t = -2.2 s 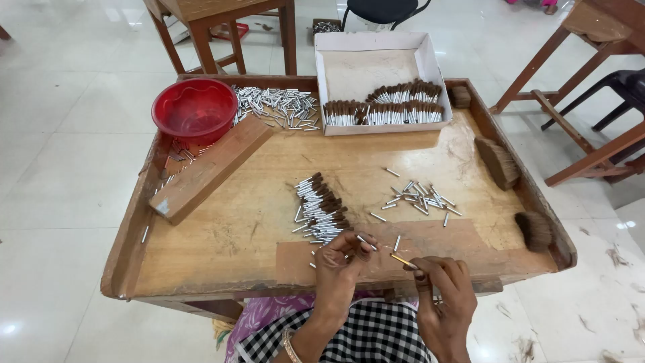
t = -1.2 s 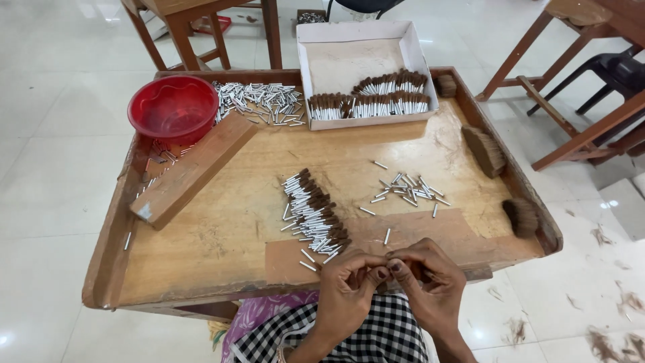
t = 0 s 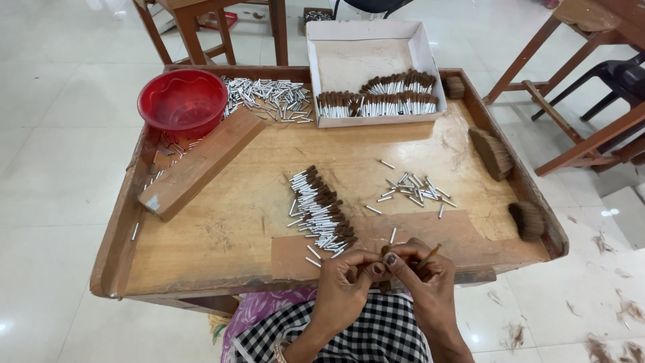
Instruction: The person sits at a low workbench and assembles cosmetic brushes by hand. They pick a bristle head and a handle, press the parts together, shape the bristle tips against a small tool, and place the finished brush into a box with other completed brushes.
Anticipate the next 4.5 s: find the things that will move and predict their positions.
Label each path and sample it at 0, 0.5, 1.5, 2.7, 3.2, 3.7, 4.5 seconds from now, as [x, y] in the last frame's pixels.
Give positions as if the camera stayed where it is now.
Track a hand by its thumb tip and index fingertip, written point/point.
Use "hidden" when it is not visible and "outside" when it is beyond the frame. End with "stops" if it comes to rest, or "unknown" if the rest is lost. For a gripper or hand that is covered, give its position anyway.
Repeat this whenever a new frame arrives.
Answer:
thin yellow-tipped stick tool: [425, 259] [396, 228] hidden [399, 258] [420, 259] [431, 264] [378, 224]
silver ferrule with brown bristles: [393, 235] [391, 234] [372, 245] [359, 246] [377, 244] [381, 250] hidden
silver ferrule with brown bristles: [373, 210] [373, 210] [373, 210] [373, 210] [373, 210] [373, 210] [363, 239]
left hand: [378, 267]/[384, 265] [330, 234]/[336, 219] [370, 251]/[373, 244] [366, 246]/[363, 245] [373, 252]/[376, 241] [383, 261]/[388, 262] [362, 242]/[355, 229]
right hand: [391, 261]/[387, 256] [395, 243]/[406, 237] [381, 247]/[376, 231] [413, 264]/[407, 254] [404, 258]/[401, 251] [412, 252]/[393, 240] [375, 237]/[373, 230]

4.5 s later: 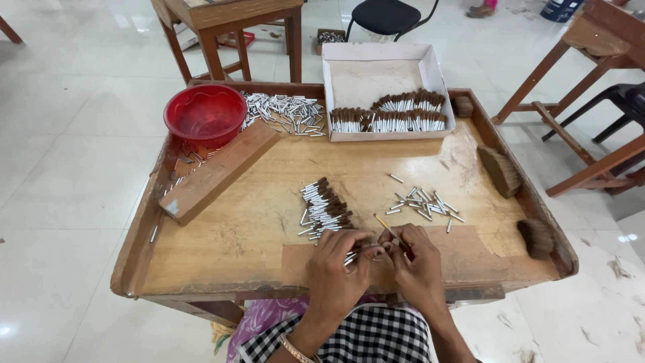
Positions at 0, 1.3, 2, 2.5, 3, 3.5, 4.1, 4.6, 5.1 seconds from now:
thin yellow-tipped stick tool: [391, 232] hidden hidden [387, 213] [403, 254] [412, 248] [439, 265] [414, 276] [447, 266]
silver ferrule with brown bristles: [393, 212] [393, 212] [393, 212] [379, 227] [365, 243] [375, 241] [397, 254] [386, 254] [396, 265]
left hand: [375, 248]/[369, 235] [379, 260]/[382, 252] [389, 263]/[388, 261] [381, 243]/[367, 223] [375, 246]/[373, 244] [376, 246]/[380, 239] [392, 270]/[399, 257] [386, 256]/[395, 258] [389, 268]/[395, 267]
right hand: [388, 245]/[386, 238] [404, 259]/[400, 247] [392, 269]/[392, 275] [402, 231]/[395, 217] [420, 262]/[413, 253] [411, 255]/[406, 251] [411, 252]/[405, 251] [399, 264]/[399, 266] [401, 260]/[398, 258]

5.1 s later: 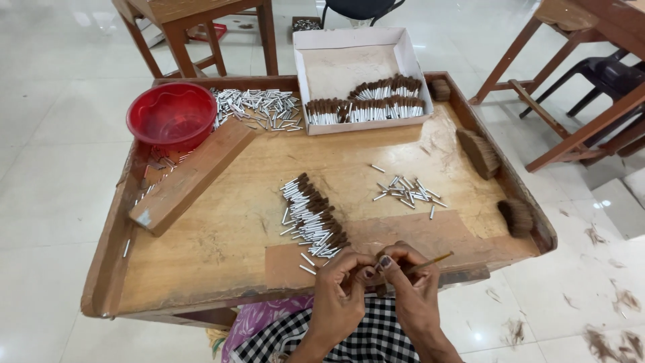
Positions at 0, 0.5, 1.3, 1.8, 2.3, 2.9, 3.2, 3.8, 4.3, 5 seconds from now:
thin yellow-tipped stick tool: [427, 263] [388, 208] [388, 252] [392, 247] [396, 242] [398, 251] [399, 256] [386, 260] [384, 260] [407, 273]
silver ferrule with brown bristles: hidden [385, 223] [354, 241] [382, 235] [370, 231] [361, 236] hidden hidden hidden hidden
silver ferrule with brown bristles: hidden hidden [370, 234] hidden hidden hidden [375, 246] [348, 246] [350, 249] [369, 256]
left hand: [369, 272]/[376, 269] [338, 239]/[336, 226] [359, 241]/[356, 239] [370, 245]/[378, 234] [376, 239]/[382, 237] [361, 238]/[368, 237] [309, 235]/[315, 213] [357, 250]/[352, 247] [352, 249]/[351, 243] [374, 266]/[378, 263]
right hand: [381, 261]/[378, 259] [404, 225]/[397, 213] [401, 258]/[394, 247] [388, 240]/[385, 225] [383, 244]/[385, 232] [370, 251]/[370, 245] [391, 253]/[378, 239] [401, 268]/[395, 259] [391, 264]/[385, 260] [394, 266]/[384, 260]

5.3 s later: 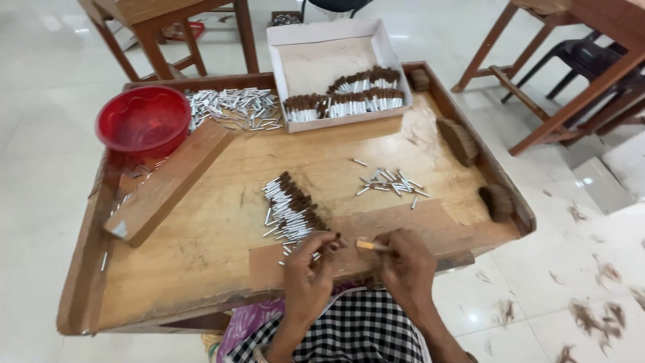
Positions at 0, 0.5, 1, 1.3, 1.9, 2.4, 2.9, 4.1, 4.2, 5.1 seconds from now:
thin yellow-tipped stick tool: [378, 247] [387, 226] [374, 251] [373, 254] [414, 258] [365, 222] [374, 217] [417, 238] [420, 232] [381, 218]
silver ferrule with brown bristles: [414, 203] [376, 241] [337, 239] [345, 245] [364, 250] [325, 231] hidden hidden hidden hidden
silver ferrule with brown bristles: hidden hidden hidden hidden hidden hidden [356, 231] [370, 238] [371, 231] hidden
left hand: [334, 249]/[340, 241] [370, 246]/[363, 238] [347, 241]/[344, 243] [355, 247]/[351, 242] [366, 262]/[369, 251] [323, 240]/[320, 231] [351, 236]/[347, 229] [370, 246]/[372, 235] [366, 247]/[372, 231] [280, 234]/[288, 213]
right hand: [387, 250]/[382, 243] [378, 236]/[376, 233] [387, 255]/[381, 247] [388, 258]/[381, 248] [380, 249]/[375, 249] [375, 222]/[368, 214] [366, 230]/[360, 218] [380, 233]/[377, 229] [381, 231]/[377, 225] [383, 223]/[379, 206]

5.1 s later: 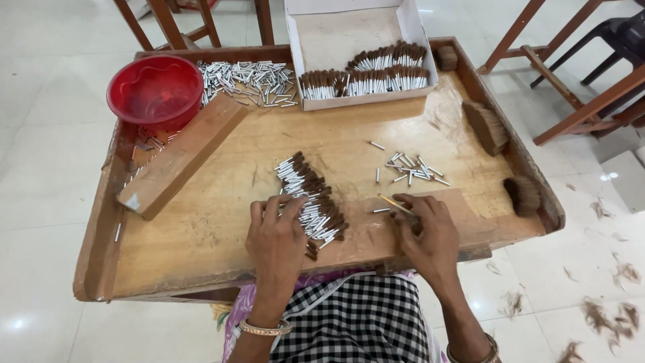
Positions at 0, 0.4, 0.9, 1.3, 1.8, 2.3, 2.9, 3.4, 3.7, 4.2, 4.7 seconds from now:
thin yellow-tipped stick tool: [400, 208] [380, 242] [387, 239] [414, 236] [436, 264] [407, 262] [406, 187] [378, 223] [373, 239] [404, 211] [391, 221]
silver ferrule with brown bristles: [382, 211] [368, 217] [350, 225] [365, 235] [389, 246] [368, 235] hidden hidden hidden hidden hidden
silver ferrule with brown bristles: hidden hidden hidden hidden hidden hidden hidden hidden hidden [372, 217] [356, 209]
left hand: [296, 219]/[305, 198] [364, 245]/[371, 228] [358, 228]/[355, 226] [364, 243]/[368, 235] [379, 263]/[391, 250] [372, 240]/[378, 239] [325, 223]/[330, 210] [364, 228]/[371, 214] [369, 228]/[376, 211] [373, 218]/[377, 189] [368, 213]/[364, 210]
right hand: [402, 213]/[398, 195] [396, 238]/[387, 221] [404, 246]/[398, 235] [394, 243]/[392, 230] [396, 245]/[391, 241] [393, 248]/[393, 249] [414, 193]/[408, 175] [398, 217]/[388, 204] [400, 224]/[387, 213] [381, 224]/[389, 198] [404, 227]/[399, 216]

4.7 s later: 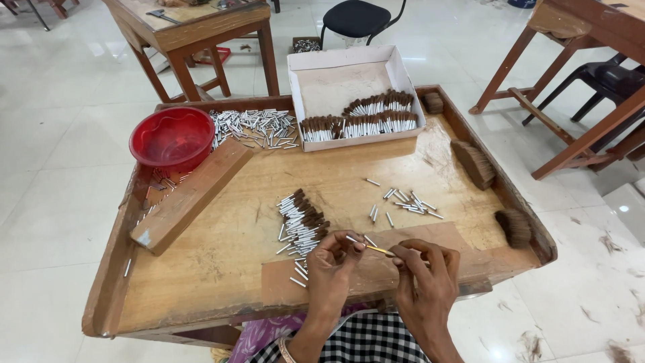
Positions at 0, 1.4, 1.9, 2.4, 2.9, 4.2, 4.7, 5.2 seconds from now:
thin yellow-tipped stick tool: [388, 253] [411, 261] [377, 255] [390, 270] [390, 266] hidden [384, 211] [397, 236]
silver ferrule with brown bristles: [355, 241] [342, 249] hidden hidden hidden hidden hidden hidden
silver ferrule with brown bristles: [370, 241] [370, 241] [360, 249] [350, 256] [352, 258] [378, 283] hidden hidden
left hand: [365, 245]/[362, 243] [336, 255]/[343, 245] [360, 269]/[365, 257] [362, 259]/[359, 258] [363, 261]/[364, 253] [372, 287]/[376, 283] [316, 246]/[321, 236] [377, 247]/[375, 239]
right hand: [401, 259]/[395, 248] [405, 256]/[404, 253] [385, 261]/[387, 248] [407, 276]/[400, 268] [398, 269]/[394, 267] [386, 279]/[382, 274] [380, 223]/[395, 214] [394, 246]/[390, 234]

